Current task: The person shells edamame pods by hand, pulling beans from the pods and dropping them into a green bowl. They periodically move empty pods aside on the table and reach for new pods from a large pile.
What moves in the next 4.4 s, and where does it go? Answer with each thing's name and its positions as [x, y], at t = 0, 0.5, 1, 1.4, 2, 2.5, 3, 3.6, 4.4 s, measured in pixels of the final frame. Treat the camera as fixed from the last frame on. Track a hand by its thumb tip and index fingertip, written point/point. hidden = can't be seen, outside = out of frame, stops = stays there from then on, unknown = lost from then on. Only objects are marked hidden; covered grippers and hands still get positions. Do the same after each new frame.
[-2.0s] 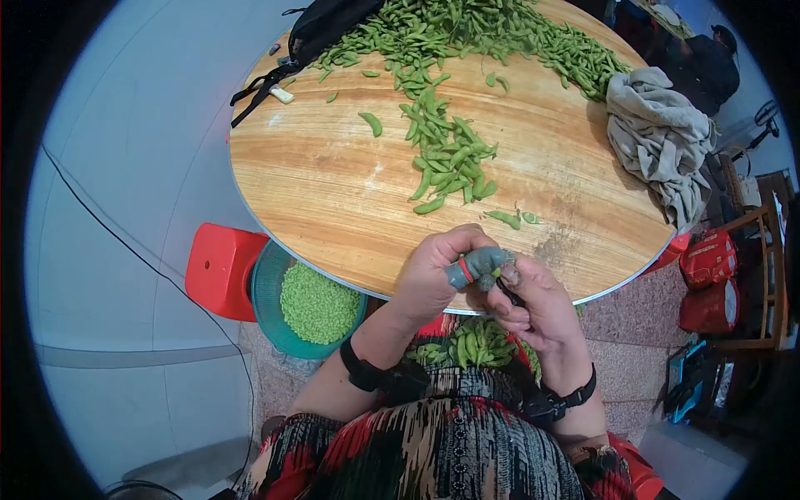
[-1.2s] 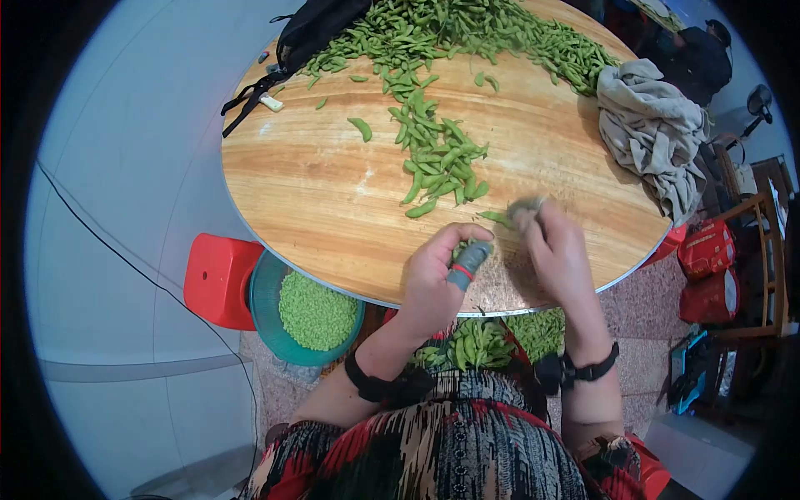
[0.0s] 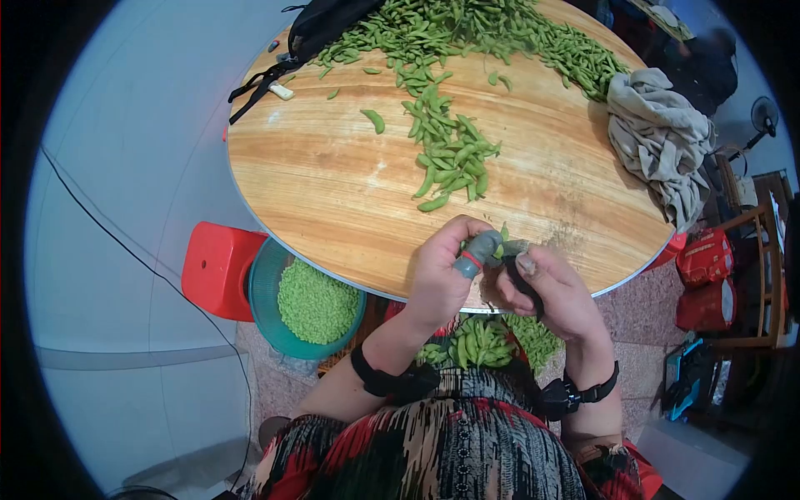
small black-handled shelling knife: [520, 280] [512, 288] [523, 271] [532, 258] [518, 190] [506, 145] [568, 197] [550, 272] hidden
green edamame pod: [504, 232] [504, 232] [504, 232] [504, 232] [504, 232] [504, 232] [493, 221] [549, 243] [508, 260]
green edamame pod: [499, 250] [499, 271] [502, 256] [505, 245] [479, 281] hidden hidden hidden hidden
left hand: [488, 247]/[492, 236] [492, 258]/[496, 258] [502, 257]/[497, 245] [487, 240]/[487, 229] [478, 254]/[481, 234] [261, 274]/[260, 258] [487, 246]/[497, 221] [524, 248]/[521, 246] [527, 271]/[529, 262]
right hand: [520, 258]/[512, 287] [507, 265]/[495, 273] [513, 262]/[520, 258] [512, 259]/[521, 270] [497, 295]/[506, 293] [505, 150]/[504, 142] [551, 200]/[557, 201] [558, 245]/[537, 263] [532, 269]/[522, 260]

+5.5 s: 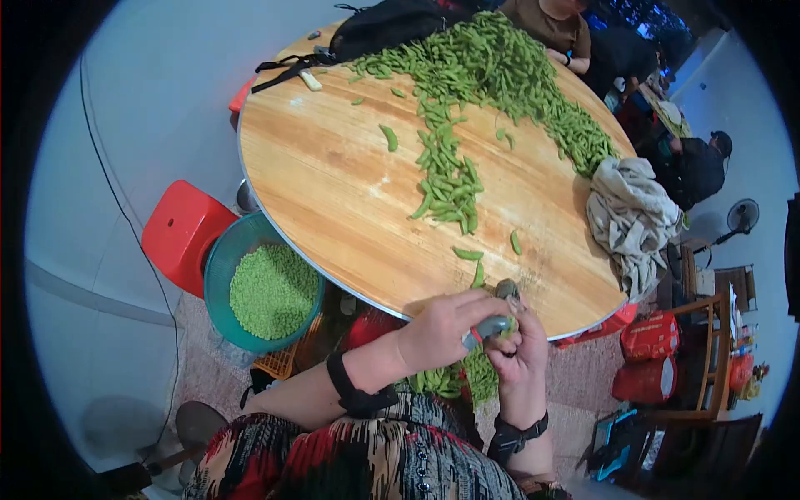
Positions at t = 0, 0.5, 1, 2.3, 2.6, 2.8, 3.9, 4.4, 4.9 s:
small black-handled shelling knife: hidden [537, 297] [517, 276] hidden [518, 282] [518, 286] hidden hidden hidden
green edamame pod: [515, 242] [515, 242] hidden [487, 280] [484, 300] [492, 330] hidden hidden hidden
green edamame pod: [468, 254] [468, 254] [468, 254] [468, 254] [468, 254] [468, 254] [463, 278] [473, 290] hidden
left hand: [494, 328]/[506, 308] [460, 259]/[467, 248] [489, 267]/[495, 254] [486, 294]/[498, 269] [481, 310]/[492, 253] [479, 320]/[512, 293] [465, 266]/[471, 259] [473, 277]/[475, 274] [473, 273]/[476, 261]
right hand: [511, 304]/[513, 294] [508, 307]/[512, 294] [497, 271]/[493, 273] [497, 295]/[492, 300] [497, 285]/[501, 271] [506, 290]/[506, 280] [483, 279]/[472, 300] [491, 290]/[483, 310] [485, 285]/[476, 296]

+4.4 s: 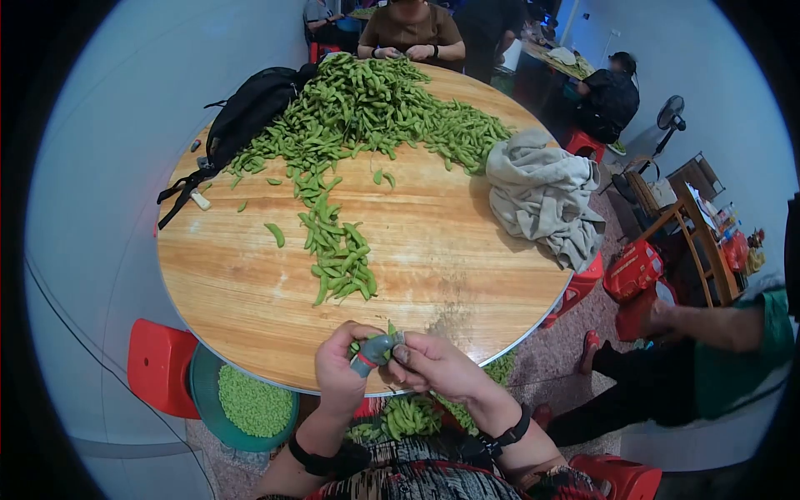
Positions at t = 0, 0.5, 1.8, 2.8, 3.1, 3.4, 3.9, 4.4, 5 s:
small black-handled shelling knife: hidden hidden [409, 331] [415, 290] [397, 340] [391, 365] [400, 363] [395, 370] [399, 340]
green edamame pod: hidden hidden hidden [388, 285] [374, 344] [370, 347] [379, 351] [371, 352] [381, 342]
handful of shelled green beans: hidden [360, 343] hidden [336, 339] [341, 342] [343, 344] [348, 350] hidden hidden
left hand: [378, 344]/[378, 340] [376, 340]/[374, 329] [404, 377]/[406, 358] [351, 331]/[354, 314] [362, 336]/[368, 327] [365, 336]/[370, 332] [370, 340]/[372, 332] [371, 351]/[373, 347] [370, 339]/[371, 311]
right hand: [396, 350]/[396, 371] [390, 347]/[388, 358] [404, 340]/[403, 334] [397, 298]/[405, 286] [378, 343]/[383, 333] [387, 343]/[385, 366] [400, 346]/[391, 363] [381, 350]/[370, 356] [395, 332]/[397, 336]

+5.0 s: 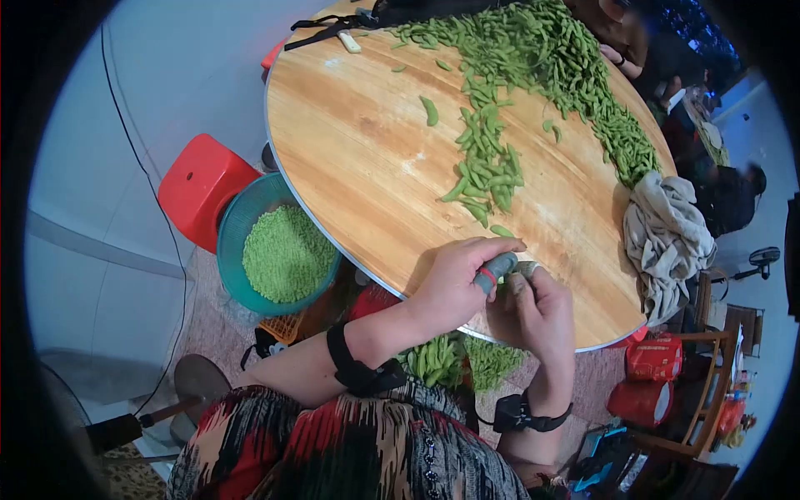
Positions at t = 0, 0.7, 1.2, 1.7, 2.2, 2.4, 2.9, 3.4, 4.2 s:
small black-handled shelling knife: [523, 287] [539, 259] [555, 256] [523, 287] [537, 269] [542, 262] [567, 280] [544, 292] [500, 313]
green edamame pod: [501, 231] [501, 231] [501, 231] [501, 231] [504, 234] [514, 247] hidden hidden hidden
green edamame pod: [501, 279] [512, 275] [519, 272] hidden hidden hidden hidden hidden hidden
left hand: [497, 269]/[515, 243] [503, 291]/[528, 264] [497, 277]/[510, 259] [477, 240]/[492, 232] [482, 254]/[498, 230] [501, 277]/[516, 252] [501, 270]/[504, 261] [499, 275]/[508, 264] [496, 277]/[501, 280]
right hand: [519, 277]/[514, 282] [519, 259]/[523, 244] [545, 247]/[539, 240] [510, 287]/[525, 286] [518, 249]/[530, 242] [529, 261]/[535, 258] [552, 270]/[548, 267] [522, 284]/[511, 291] [507, 289]/[492, 292]

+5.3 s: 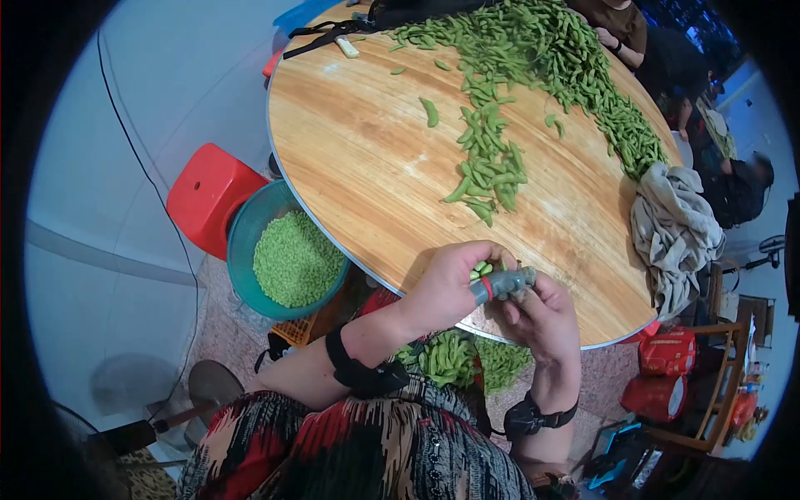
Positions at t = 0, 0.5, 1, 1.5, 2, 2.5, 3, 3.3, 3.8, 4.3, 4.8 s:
small black-handled shelling knife: hidden [537, 297] [542, 293] [546, 289] [551, 285] [521, 253] [495, 227] [527, 242] [515, 248] [500, 254] hidden
handful of shelled green beans: [481, 270] [481, 266] [478, 268] [475, 271] [472, 273] [267, 227] hidden hidden hidden hidden hidden
left hand: [511, 285]/[510, 275] [499, 284]/[510, 266] [511, 282]/[516, 275] [502, 274]/[513, 259] [492, 288]/[497, 267] [271, 231]/[272, 210] [461, 234]/[471, 203] [484, 241]/[490, 210] [465, 223]/[475, 208] [464, 233]/[475, 232] [463, 233]/[458, 232]
right hand: [516, 287]/[505, 286] [520, 289]/[517, 286] [505, 302]/[517, 306] [567, 295]/[556, 303] [530, 280]/[527, 282] [492, 223]/[504, 218] [486, 229]/[503, 229] [515, 239]/[524, 237] [491, 230]/[506, 222] [474, 246]/[479, 251] [478, 251]/[464, 256]

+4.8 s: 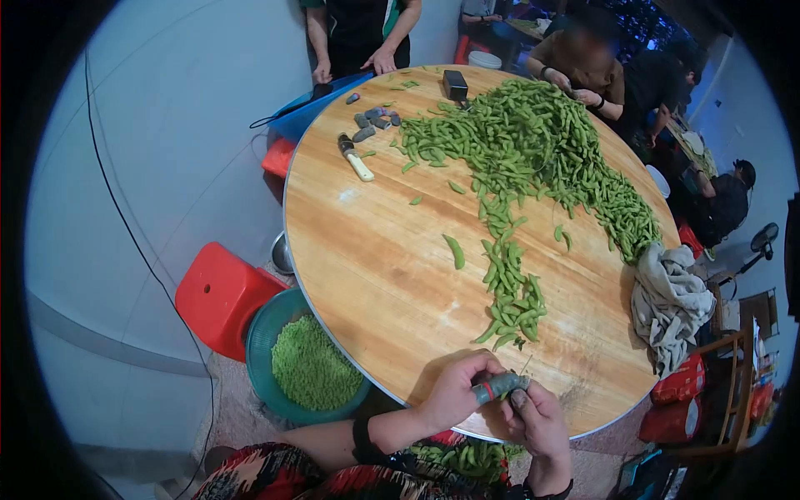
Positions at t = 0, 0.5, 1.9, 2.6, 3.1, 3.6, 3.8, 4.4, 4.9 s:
small black-handled shelling knife: hidden hidden [592, 356] [534, 415] [553, 402] [570, 389] [572, 387] [562, 361] [552, 417]
green edamame pod: hidden hidden hidden [524, 399] [526, 389] [540, 404] [546, 410] [552, 412] hidden
left hand: [504, 383]/[500, 382] [513, 391]/[515, 381] [536, 350]/[531, 344] [521, 384]/[518, 376] [525, 391]/[533, 368] [535, 412]/[565, 390] [540, 409]/[552, 399] [521, 377]/[525, 358] [543, 379]/[539, 375]
right hand: [515, 393]/[504, 397] [523, 392]/[520, 396] [584, 353]/[584, 347] [531, 398]/[525, 412] [537, 385]/[529, 390] [556, 394]/[557, 381] [562, 392]/[561, 380] [548, 362]/[552, 353] [558, 401]/[547, 421]

